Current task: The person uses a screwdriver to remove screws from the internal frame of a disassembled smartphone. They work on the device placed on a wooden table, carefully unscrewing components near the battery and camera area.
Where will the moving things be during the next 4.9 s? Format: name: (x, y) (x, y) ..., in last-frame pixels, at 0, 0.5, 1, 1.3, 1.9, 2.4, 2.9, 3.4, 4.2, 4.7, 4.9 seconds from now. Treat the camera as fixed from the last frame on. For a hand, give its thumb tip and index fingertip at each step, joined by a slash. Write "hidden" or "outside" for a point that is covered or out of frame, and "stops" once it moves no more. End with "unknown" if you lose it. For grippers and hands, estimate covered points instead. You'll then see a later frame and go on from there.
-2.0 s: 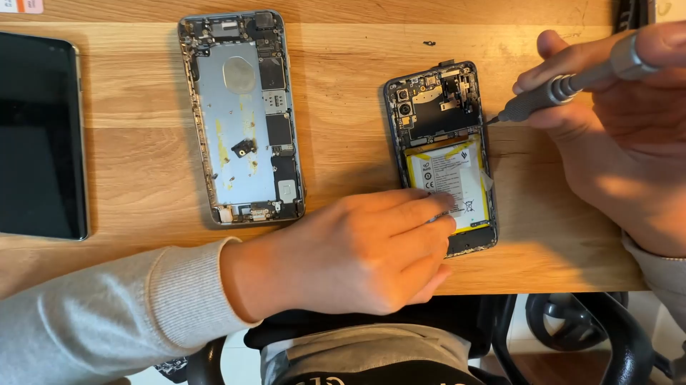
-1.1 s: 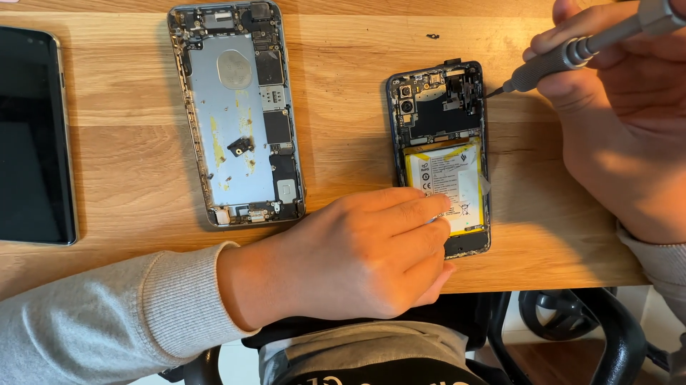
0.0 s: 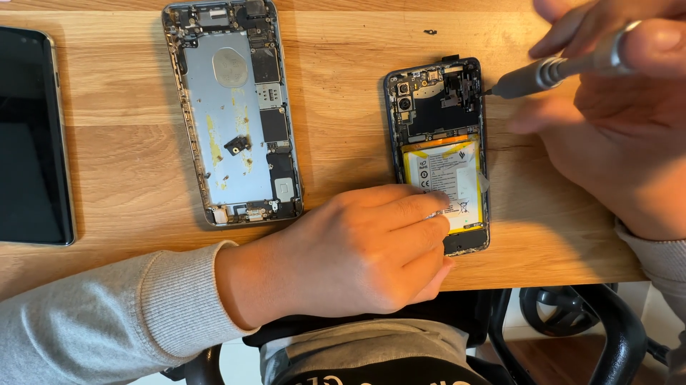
silver precision screwdriver: (557, 70) (552, 87) (557, 60) (554, 75) (543, 79) (551, 60) (188, 70) (155, 137) (576, 61) (584, 110) (574, 113)
opened black smartphone with yellow-edged battery: (438, 155) (440, 161) (442, 161) (443, 159) (438, 161) (435, 165) stops
left hand: (462, 258)/(415, 257) (468, 263)/(420, 262) (464, 270)/(429, 259) (461, 266)/(430, 255) (459, 259)/(423, 258) (444, 250)/(420, 261) (437, 297)/(411, 304) (432, 313)/(403, 314) (449, 228)/(463, 219) (462, 227)/(454, 212) (456, 224)/(446, 215)
right hand: (512, 105)/(624, 58) (480, 127)/(640, 71) (544, 65)/(641, 15) (556, 61)/(643, 26) (531, 88)/(608, 56) (509, 62)/(524, 74) (220, 113)/(139, 17) (191, 151)/(106, 107) (569, 96)/(543, 57) (551, 166)/(521, 126) (540, 167)/(520, 123)

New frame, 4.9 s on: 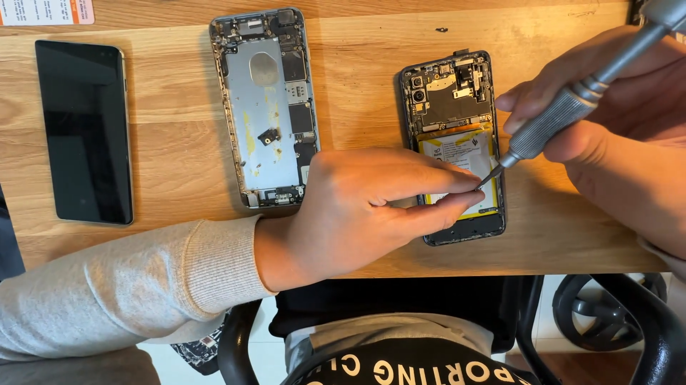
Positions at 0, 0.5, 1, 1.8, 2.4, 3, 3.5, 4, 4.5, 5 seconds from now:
silver precision screwdriver: (586, 93) (591, 107) (618, 98) (495, 0) (553, 3) (536, 6) (558, 8) (548, 14) (546, 18) (539, 23)
left hand: (475, 199)/(465, 190) (473, 192)/(467, 187) (472, 212)/(476, 192) (467, 235)/(436, 230) (456, 210)/(451, 207) (468, 230)/(458, 224) (477, 236)/(463, 232) (484, 224)/(462, 226) (484, 220)/(453, 228) (483, 223)/(459, 227)
right hand: (554, 144)/(536, 107) (558, 158)/(538, 115) (593, 137)/(577, 87) (463, 20)/(468, 4) (508, 25)/(528, 13) (495, 31)/(518, 12) (518, 27)/(526, 23) (515, 29)/(519, 23) (515, 28)/(521, 21) (507, 35)/(514, 29)

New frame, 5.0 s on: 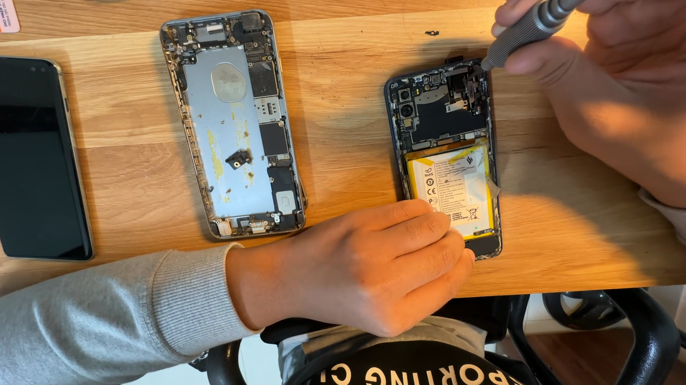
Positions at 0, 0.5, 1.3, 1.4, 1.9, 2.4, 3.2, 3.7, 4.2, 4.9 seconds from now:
silver precision screwdriver: (541, 18) (543, 26) (548, 40) (548, 40) (538, 58) (544, 46) (632, 119) (628, 197) (621, 195) (622, 205)
left hand: (477, 259)/(450, 259) (475, 256)/(450, 257) (474, 260)/(447, 258) (475, 258)/(446, 259) (476, 259)/(445, 259) (470, 258)/(443, 261) (469, 226)/(469, 202) (470, 224)/(469, 201) (467, 226)/(464, 210) (474, 235)/(469, 199)
right hand: (504, 32)/(512, 24) (502, 35)/(512, 34) (493, 46)/(530, 53) (493, 49)/(532, 54) (530, 66)/(600, 36) (512, 50)/(583, 4) (624, 101)/(614, 90) (587, 197)/(595, 185) (603, 192)/(593, 181) (676, 149)/(590, 123)

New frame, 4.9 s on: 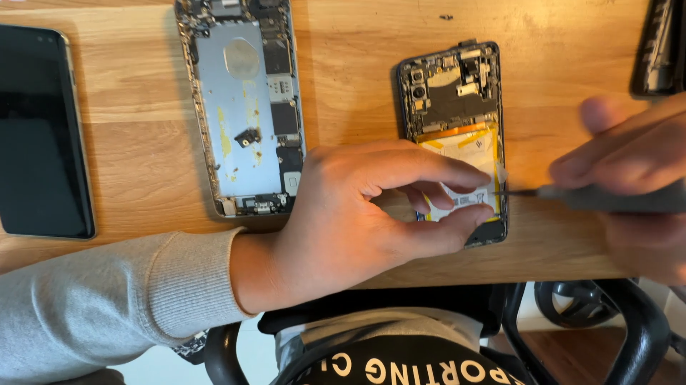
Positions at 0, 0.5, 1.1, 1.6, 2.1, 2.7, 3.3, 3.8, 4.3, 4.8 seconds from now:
silver precision screwdriver: (622, 198) (660, 242) (630, 239) (623, 239) (616, 248) (606, 260) (606, 267) (614, 260) stops
opened black smartphone with yellow-edged battery: (453, 143) (467, 155) (467, 154) (468, 154) (467, 154) (467, 152) stops
left hand: (485, 219)/(482, 183) (467, 208)/(441, 219) (464, 200)/(434, 219) (463, 198)/(434, 220) (462, 196)/(433, 222) (457, 190)/(423, 229) (457, 190)/(421, 228) (455, 188)/(425, 228) stops
right hand: (676, 143)/(593, 118) (639, 243)/(642, 225) (612, 221)/(594, 222) (608, 224)/(591, 220) (597, 243)/(595, 221) (590, 246)/outside (603, 267)/(672, 287) (581, 277)/outside (579, 263)/outside (594, 273)/outside

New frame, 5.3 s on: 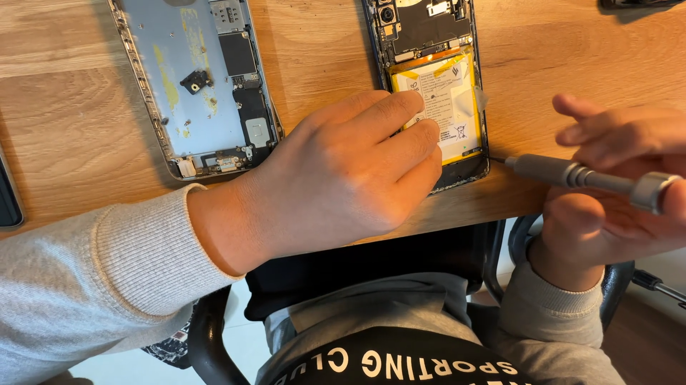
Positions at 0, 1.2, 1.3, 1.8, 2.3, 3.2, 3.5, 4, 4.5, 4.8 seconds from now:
silver precision screwdriver: (579, 175) outside outside (126, 76) outside (596, 108) (587, 112) (576, 117) (568, 121) (611, 148)
left hand: (426, 126)/(398, 169) (439, 253)/(394, 263) (430, 255)/(389, 276) (428, 269)/(381, 277) (436, 215)/(424, 230) (468, 154)/(470, 126) (464, 151)/(468, 131) (461, 150)/(465, 135) (459, 154)/(464, 132) (401, 123)/(456, 104)

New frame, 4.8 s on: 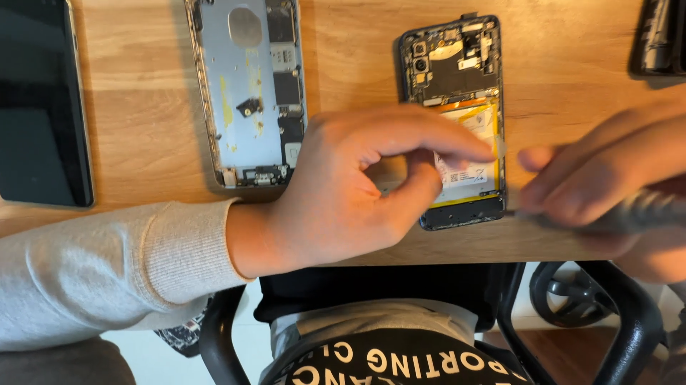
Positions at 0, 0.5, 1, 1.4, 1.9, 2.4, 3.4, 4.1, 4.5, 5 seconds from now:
silver precision screwdriver: (632, 212) (484, 240) (475, 245) (474, 267) (463, 272) (468, 264) (464, 284) outside (241, 30) outside
opened black smartphone with yellow-edged battery: (453, 115) (455, 140) (446, 143) (439, 143) (428, 146) (414, 149) (389, 152) (292, 219) stops
left hand: (431, 163)/(483, 155) (407, 161)/(474, 107) (402, 165)/(477, 114) (398, 166)/(476, 113) (391, 163)/(474, 113) (389, 167)/(472, 114) (394, 170)/(477, 114) (415, 216)/(440, 242) (429, 249)/(424, 277) (425, 224)/(452, 248)
right hand: (586, 243)/(549, 202) (536, 250)/(459, 232) (525, 263)/(450, 238) (516, 304)/(445, 249) (505, 333)/(461, 254) (520, 315)/(478, 252) (492, 339)/(436, 267) outside/(508, 1) (235, 48)/(248, 50) (412, 15)/(417, 38)

